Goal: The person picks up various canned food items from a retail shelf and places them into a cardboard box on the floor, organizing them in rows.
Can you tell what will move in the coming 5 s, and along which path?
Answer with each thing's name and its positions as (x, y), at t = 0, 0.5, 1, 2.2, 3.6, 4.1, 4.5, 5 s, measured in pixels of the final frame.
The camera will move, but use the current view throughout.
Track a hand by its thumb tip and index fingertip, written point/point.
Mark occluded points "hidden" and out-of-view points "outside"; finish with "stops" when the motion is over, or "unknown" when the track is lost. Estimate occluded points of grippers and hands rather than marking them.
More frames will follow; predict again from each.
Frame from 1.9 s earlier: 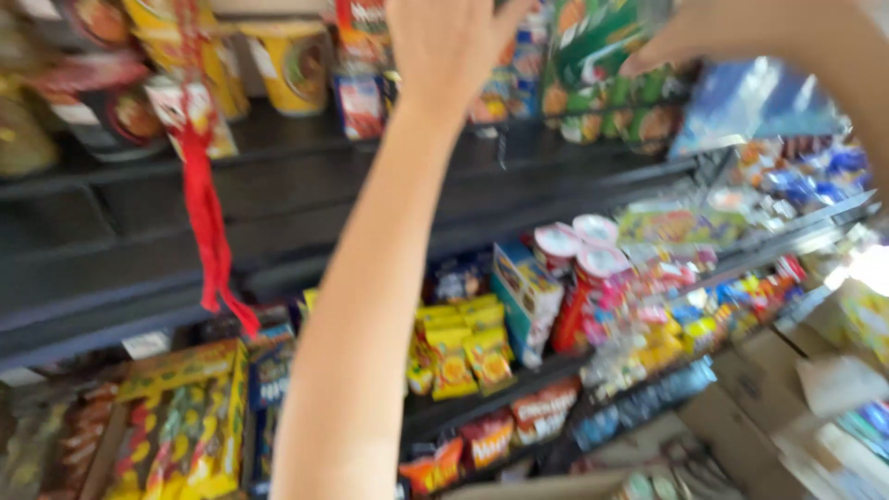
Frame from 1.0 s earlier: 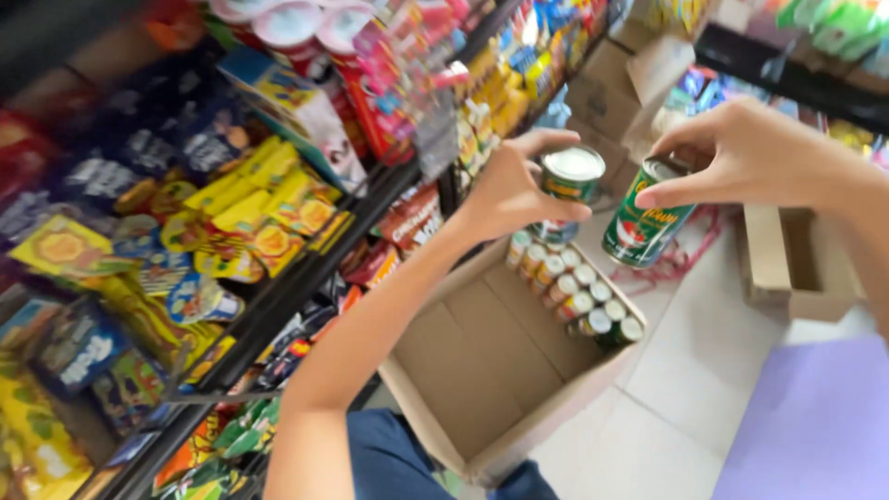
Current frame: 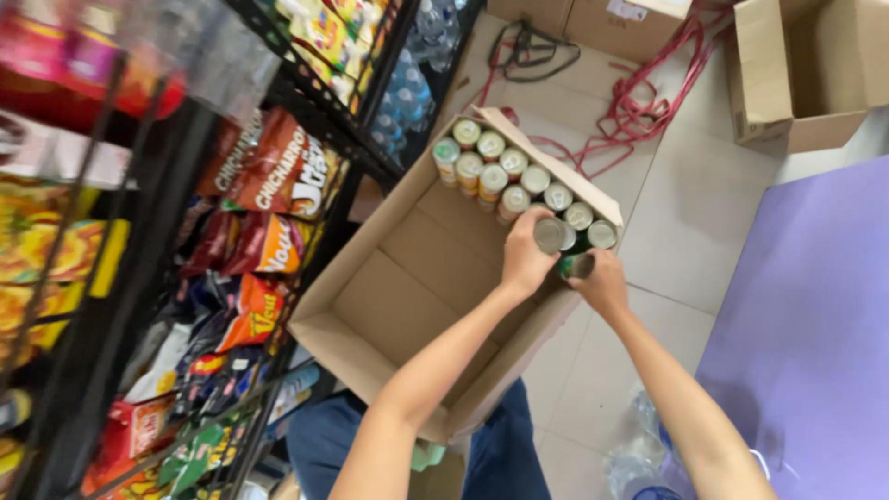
green sardine can with red label: (576, 267) (580, 241) (581, 235) (580, 244) (579, 244) (577, 256) stops
green sardine can: (551, 235) (529, 235) (527, 243) (554, 263) (556, 270) hidden hidden hidden
left hand: (559, 252)/(552, 218) (540, 248)/(526, 220) (537, 256)/(524, 228) (553, 262)/(555, 258) (552, 251)/(560, 245) (493, 261)/(485, 257) (527, 262)/(518, 266) (63, 338)/(48, 387)
right hand: (571, 279)/(587, 254) (567, 260)/(569, 254) (569, 249)/(567, 249) (588, 253)/(598, 239) (564, 262)/(597, 242) (605, 291)/(633, 271) (619, 281)/(639, 255) (443, 205)/(440, 119)

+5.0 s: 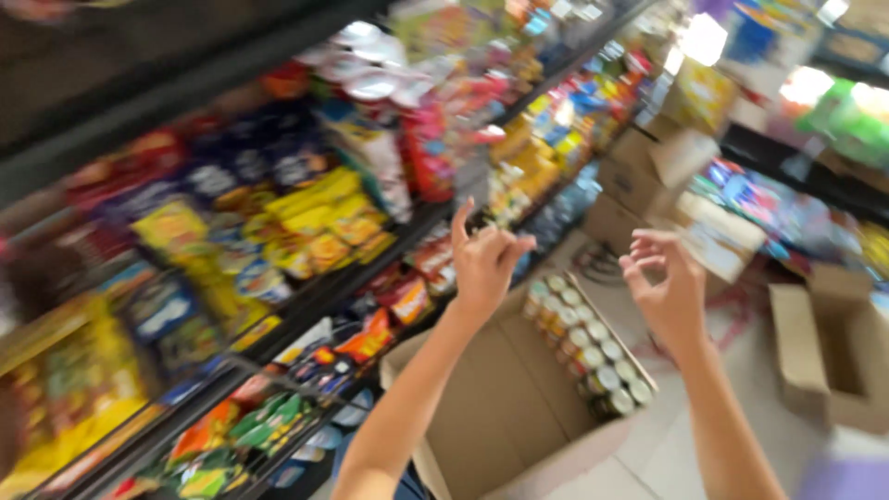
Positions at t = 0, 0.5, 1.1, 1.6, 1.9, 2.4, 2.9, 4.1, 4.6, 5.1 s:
green Fresca tuna can: hidden outside outside outside outside outside outside (485, 182) (505, 300) (499, 331)
green Fresca tuna can: hidden outside outside outside outside outside outside (550, 191) (547, 302) (532, 313)
left hand: (535, 244)/(513, 255) (279, 38)/(261, 28) outside outside outside outside outside (508, 198)/(494, 150) (520, 295)/(505, 289) (516, 330)/(490, 326)
right hand: (624, 259)/(637, 236) (452, 59)/(446, 2) outside outside outside outside outside (533, 189)/(528, 145) (534, 295)/(546, 276) (531, 320)/(530, 296)

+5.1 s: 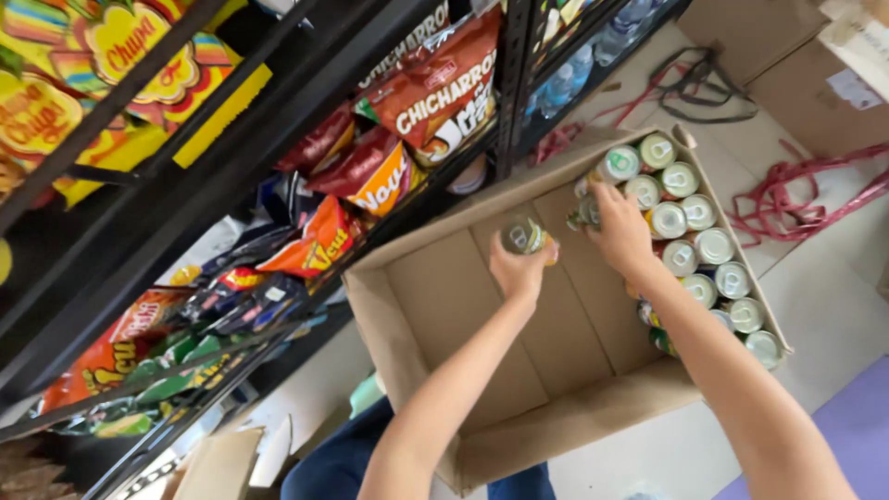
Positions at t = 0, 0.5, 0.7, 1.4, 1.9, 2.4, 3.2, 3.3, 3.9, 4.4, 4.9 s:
green Fresca tuna can: (525, 239) (520, 263) (523, 257) (586, 208) (578, 191) (578, 188) (580, 182) (578, 183) (580, 195) stops
green Fresca tuna can: (586, 212) (567, 201) (571, 197) (563, 197) stops
left hand: (554, 245)/(512, 229) (545, 269)/(511, 253) (548, 263)/(512, 245) (594, 221)/(577, 179) (581, 241)/(555, 206) (592, 237)/(563, 199) (597, 232)/(561, 195) (599, 231)/(560, 194) (573, 200)/(567, 202) (661, 135)/(578, 185) unknown
right hand: (584, 229)/(592, 187) (567, 211)/(577, 179) (572, 213)/(580, 189) (592, 229)/(582, 187) (588, 207)/(588, 164) (586, 204)/(585, 162) (590, 201)/(587, 158) (588, 202)/(588, 160) (623, 190)/(630, 143) (750, 120)/(759, 92) unknown

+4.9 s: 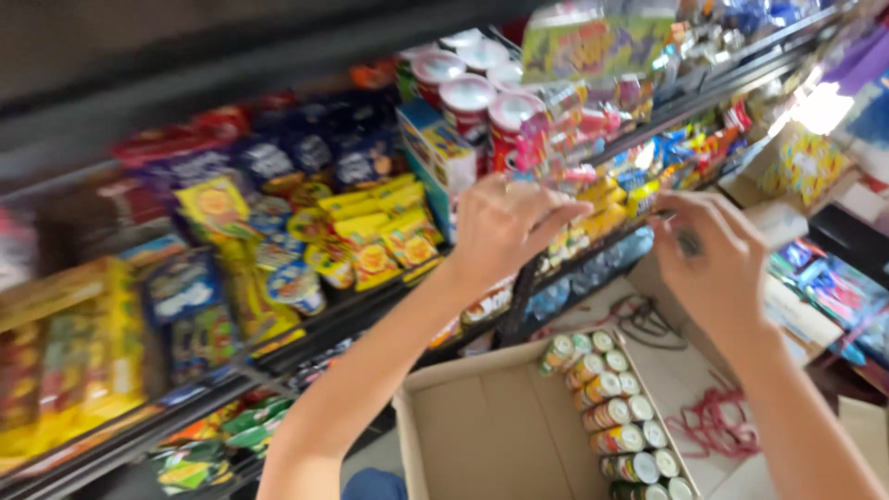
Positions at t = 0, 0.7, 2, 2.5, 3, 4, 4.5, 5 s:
green Fresca tuna can: hidden outside outside outside outside outside (615, 89) (606, 317)
green Fresca tuna can: hidden outside outside outside outside outside (716, 99) (644, 334)
left hand: (585, 212)/(551, 215) outside outside outside outside unknown
right hand: (658, 219)/(664, 204) outside outside outside outside unknown

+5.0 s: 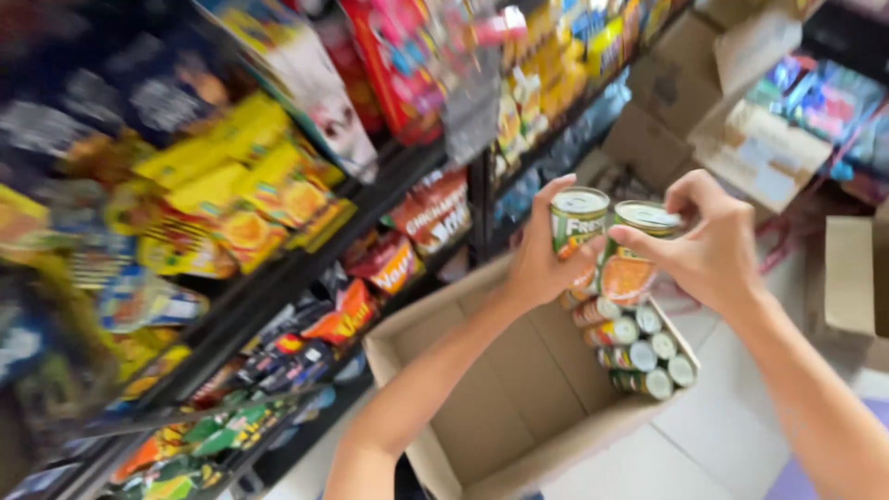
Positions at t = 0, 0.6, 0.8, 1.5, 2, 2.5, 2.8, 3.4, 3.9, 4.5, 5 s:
green Fresca tuna can: (579, 233) (526, 261) (524, 266) (528, 273) (556, 264) (551, 256) (551, 256) (534, 265) stops
green Fresca tuna can: (636, 254) (555, 269) (547, 265) (540, 260) (540, 260) (540, 260) (540, 260) (540, 260) hidden hidden hidden
left hand: (600, 242)/(568, 177) (549, 271)/(520, 249) (542, 277)/(517, 254) (542, 287)/(522, 260) (559, 279)/(547, 253) (542, 284)/(529, 258) (552, 290)/(549, 273) (524, 259)/(519, 265) (523, 219)/(520, 211) outside unknown
right hand: (619, 231)/(673, 212) (549, 277)/(565, 251) (543, 285)/(553, 257) (557, 283)/(557, 266) (562, 282)/(560, 253) (560, 272)/(560, 240) (556, 275)/(560, 237) (579, 288)/(586, 254) (567, 246)/(572, 200) (534, 85)/outside unknown

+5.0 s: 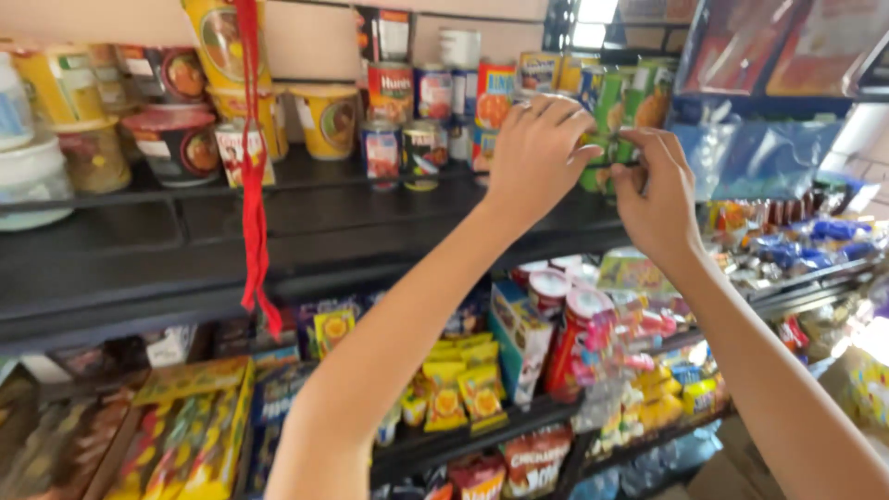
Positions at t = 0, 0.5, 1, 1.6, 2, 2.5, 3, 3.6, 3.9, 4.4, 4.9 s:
green Fresca tuna can: (650, 94) (650, 94) (640, 93) (624, 82) (594, 65) (595, 65) (590, 45) (616, 215) (650, 391) outside outside
green Fresca tuna can: hidden (602, 164) (602, 164) (602, 164) (602, 164) (602, 160) (597, 139) (662, 261) (706, 428) outside outside
left hand: (596, 154)/(588, 126) (569, 93)/(586, 50) (573, 98)/(590, 55) (614, 128)/(588, 31) (592, 103)/(558, 27) (588, 101)/(564, 23) (587, 82)/(552, 10) (639, 240)/(595, 170) (647, 367)/(655, 359) outside outside
right hand: (620, 169)/(625, 134) (608, 118)/(673, 50) (614, 97)/(651, 61) (608, 85)/(648, 64) (618, 134)/(629, 99) (603, 154)/(622, 136) (598, 130)/(637, 104) (663, 245)/(704, 213) (697, 403)/(724, 386) outside outside

